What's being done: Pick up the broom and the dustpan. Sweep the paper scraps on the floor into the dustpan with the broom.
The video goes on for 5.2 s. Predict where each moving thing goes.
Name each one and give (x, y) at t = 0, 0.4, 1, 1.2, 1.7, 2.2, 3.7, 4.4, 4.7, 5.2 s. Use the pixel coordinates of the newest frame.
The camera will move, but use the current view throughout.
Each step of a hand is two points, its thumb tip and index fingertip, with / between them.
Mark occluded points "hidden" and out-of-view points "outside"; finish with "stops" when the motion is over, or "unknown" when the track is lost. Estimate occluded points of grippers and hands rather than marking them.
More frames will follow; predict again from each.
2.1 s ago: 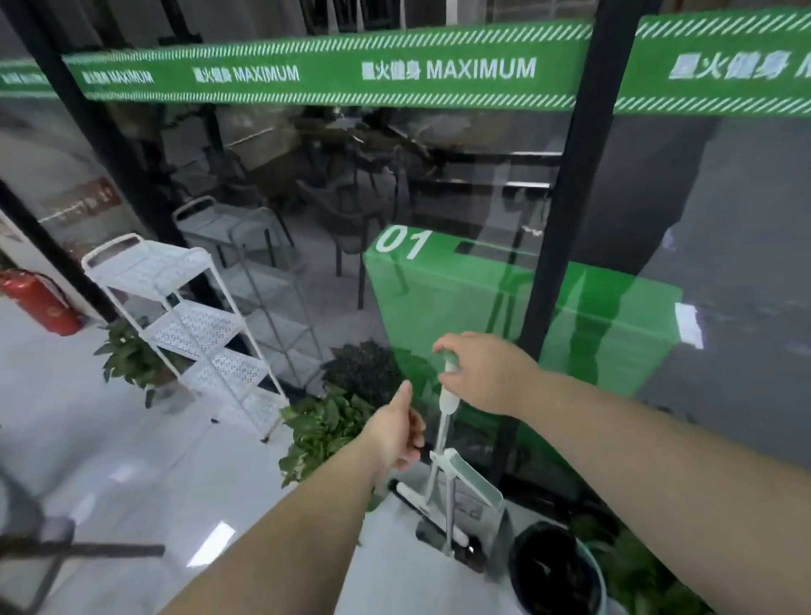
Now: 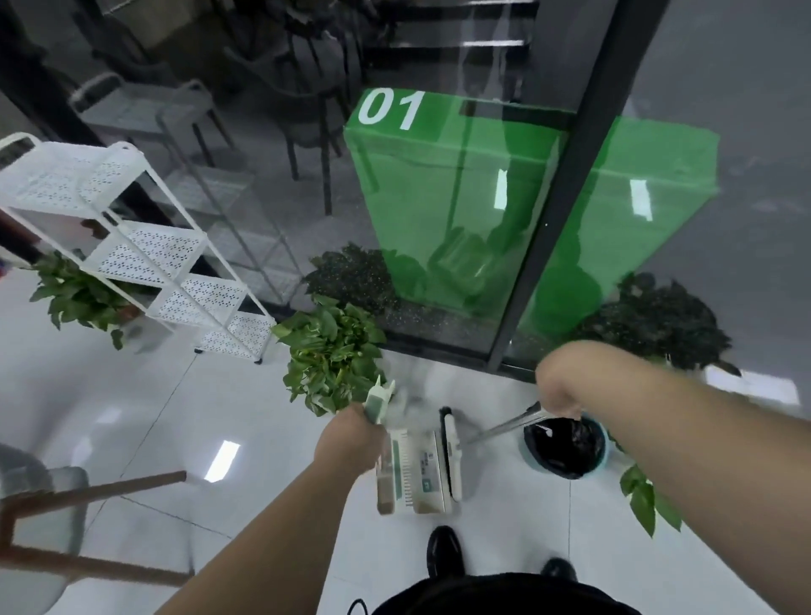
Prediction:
white and green broom: (488, 435) (607, 578) outside outside hidden hidden hidden hidden hidden hidden
long-handled white and green dustpan: (408, 467) (444, 489) outside outside outside outside hidden hidden hidden hidden
left hand: (372, 430)/(374, 432) (402, 412)/(401, 428) (644, 555)/(630, 558) outside outside outside unknown

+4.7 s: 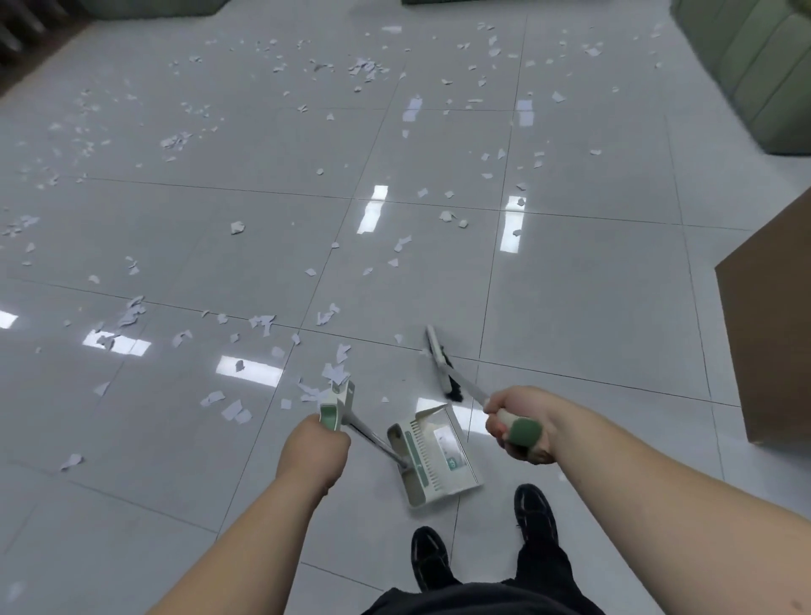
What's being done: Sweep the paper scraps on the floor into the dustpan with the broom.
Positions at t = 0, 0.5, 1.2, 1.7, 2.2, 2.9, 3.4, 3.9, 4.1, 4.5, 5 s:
white and green broom: (461, 380) (497, 396) (557, 494) (380, 406) (404, 338) (410, 228) (547, 147) (524, 131) (471, 132) (374, 139) (365, 129)
long-handled white and green dustpan: (427, 454) (336, 478) (393, 485) (340, 490) (321, 445) (410, 316) (464, 222) (444, 180) (418, 174) (367, 181) (348, 181)
left hand: (328, 445)/(333, 441) (286, 456)/(294, 456) (331, 446)/(336, 444) (275, 464)/(277, 470) (269, 426)/(274, 429) (343, 324)/(349, 323) (402, 218)/(406, 217) (390, 180)/(393, 180) (367, 178)/(371, 177) (325, 191)/(325, 184) (316, 184)/(315, 178)
right hand: (489, 420)/(490, 421) (520, 446)/(520, 441) (546, 540)/(547, 530) (400, 436)/(404, 437) (427, 373)/(425, 369) (448, 250)/(444, 252) (565, 187)/(562, 184) (539, 157)/(538, 152) (484, 159)/(483, 155) (395, 159)/(396, 157) (394, 139)/(394, 140)

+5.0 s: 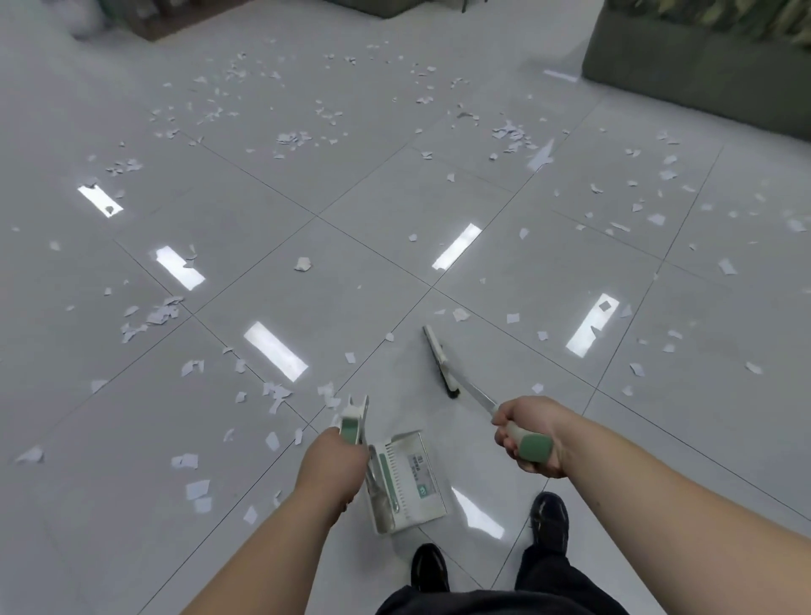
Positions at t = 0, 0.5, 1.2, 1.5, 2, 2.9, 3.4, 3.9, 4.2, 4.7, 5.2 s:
white and green broom: (463, 383) (672, 354) (759, 342) (675, 328) (737, 315) outside (723, 315) (601, 255) (620, 227) outside outside
long-handled white and green dustpan: (399, 481) (520, 410) (667, 382) (672, 398) (670, 371) (742, 361) (617, 312) (547, 275) (577, 269) (735, 255) outside
left hand: (353, 455)/(353, 454) (464, 383)/(469, 387) (588, 354)/(593, 353) (588, 363)/(594, 360) (613, 336)/(618, 339) (669, 303)/(671, 305) (558, 279)/(561, 276) (511, 257)/(515, 256) (542, 242)/(544, 244) (692, 222)/(697, 223) (743, 223)/(746, 222)
right hand: (498, 430)/(499, 427) (680, 409)/(675, 404) (757, 388)/(749, 384) (709, 357)/(699, 368) (771, 360)/(751, 358) outside (699, 350)/(692, 348) (611, 284)/(604, 285) (657, 260)/(652, 264) outside outside

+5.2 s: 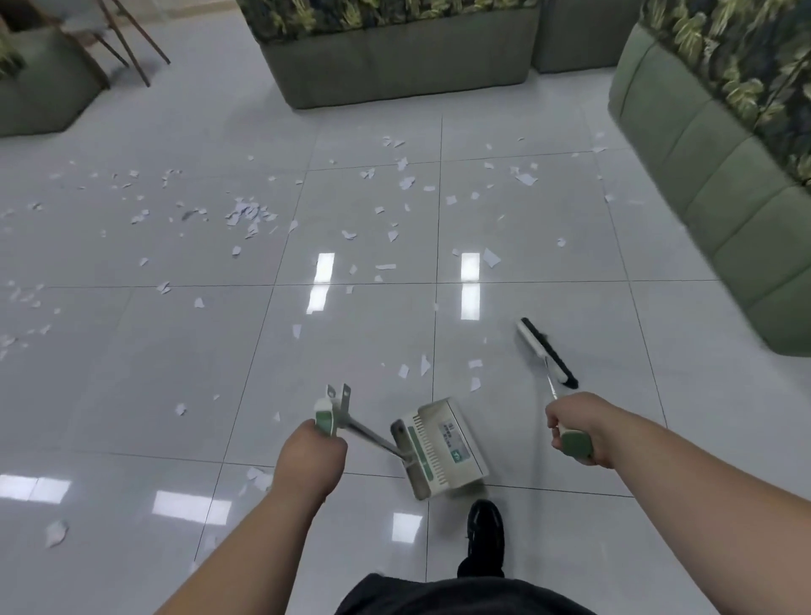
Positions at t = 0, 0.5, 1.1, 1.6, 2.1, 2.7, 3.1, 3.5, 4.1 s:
white and green broom: (550, 374) (355, 392) (355, 353) (381, 318) (353, 278) (457, 195) (543, 162) (545, 141) (425, 137)
long-handled white and green dustpan: (431, 449) (355, 457) (266, 464) (276, 404) (332, 339) (392, 272) (436, 216) (437, 179) (379, 174)
left hand: (322, 453)/(326, 450) (264, 472)/(266, 468) (201, 459)/(203, 462) (226, 399)/(230, 403) (268, 350)/(268, 347) (341, 269)/(342, 269) (381, 214)/(381, 212) (377, 177)/(377, 173) (347, 172)/(347, 168)
right hand: (557, 429)/(551, 426) (393, 424)/(395, 423) (380, 398)/(380, 391) (406, 354)/(408, 348) (377, 300)/(378, 301) (476, 231)/(472, 234) (554, 200)/(549, 199) (556, 173)/(553, 171) (433, 160)/(432, 161)

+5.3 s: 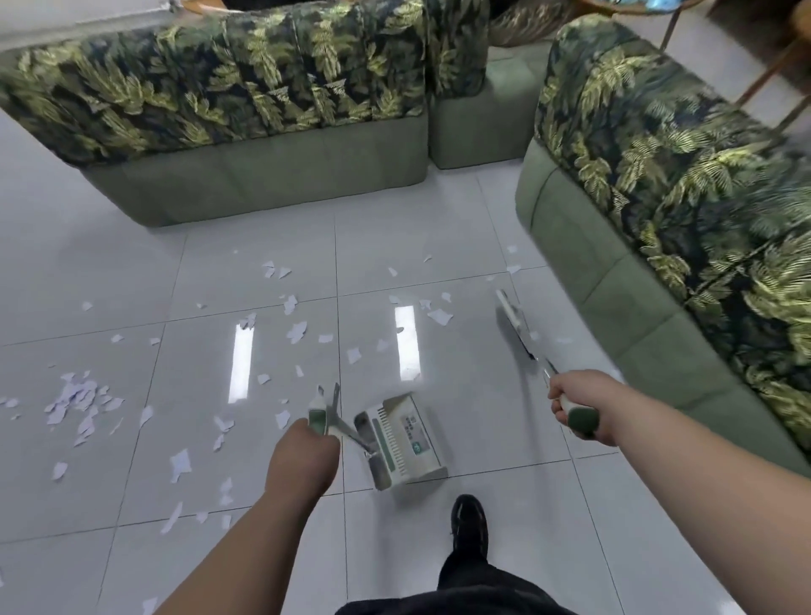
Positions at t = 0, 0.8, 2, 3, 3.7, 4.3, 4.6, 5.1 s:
white and green broom: (531, 346) (537, 332) (665, 354) (690, 366) (488, 324) (388, 327) (301, 322) (320, 282)
long-handled white and green dustpan: (393, 441) (460, 401) (562, 399) (538, 388) (431, 388) (299, 387) (262, 396) (281, 375)
left hand: (316, 451)/(323, 449) (389, 389)/(392, 387) (469, 372)/(473, 365) (453, 361)/(455, 361) (357, 362)/(358, 363) (240, 376)/(244, 377) (201, 400)/(204, 399) (224, 365)/(229, 365)
right hand: (555, 402)/(550, 396) (561, 386)/(553, 386) (688, 427)/(687, 423) (702, 430)/(694, 424) (552, 358)/(550, 361) (395, 374)/(394, 372) (314, 356)/(316, 354) (355, 311)/(356, 312)

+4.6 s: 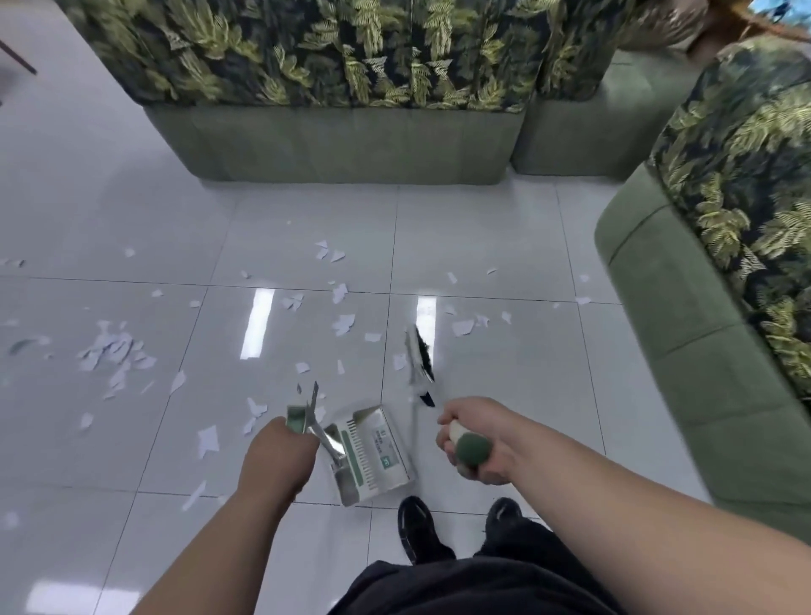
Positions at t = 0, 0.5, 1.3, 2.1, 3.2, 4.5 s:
white and green broom: (427, 380) (454, 333) (718, 229) (629, 227) (498, 236) (330, 276)
long-handled white and green dustpan: (364, 454) (388, 433) (586, 307) (595, 307) (460, 318) (340, 377)
left hand: (297, 448)/(300, 447) (327, 410)/(330, 410) (517, 302)/(517, 300) (526, 294)/(526, 293) (384, 325)/(384, 324) (268, 428)/(269, 424)
right hand: (441, 430)/(440, 423) (498, 383)/(490, 379) (717, 276)/(716, 270) (654, 263)/(651, 260) (528, 280)/(523, 278) (357, 298)/(356, 293)

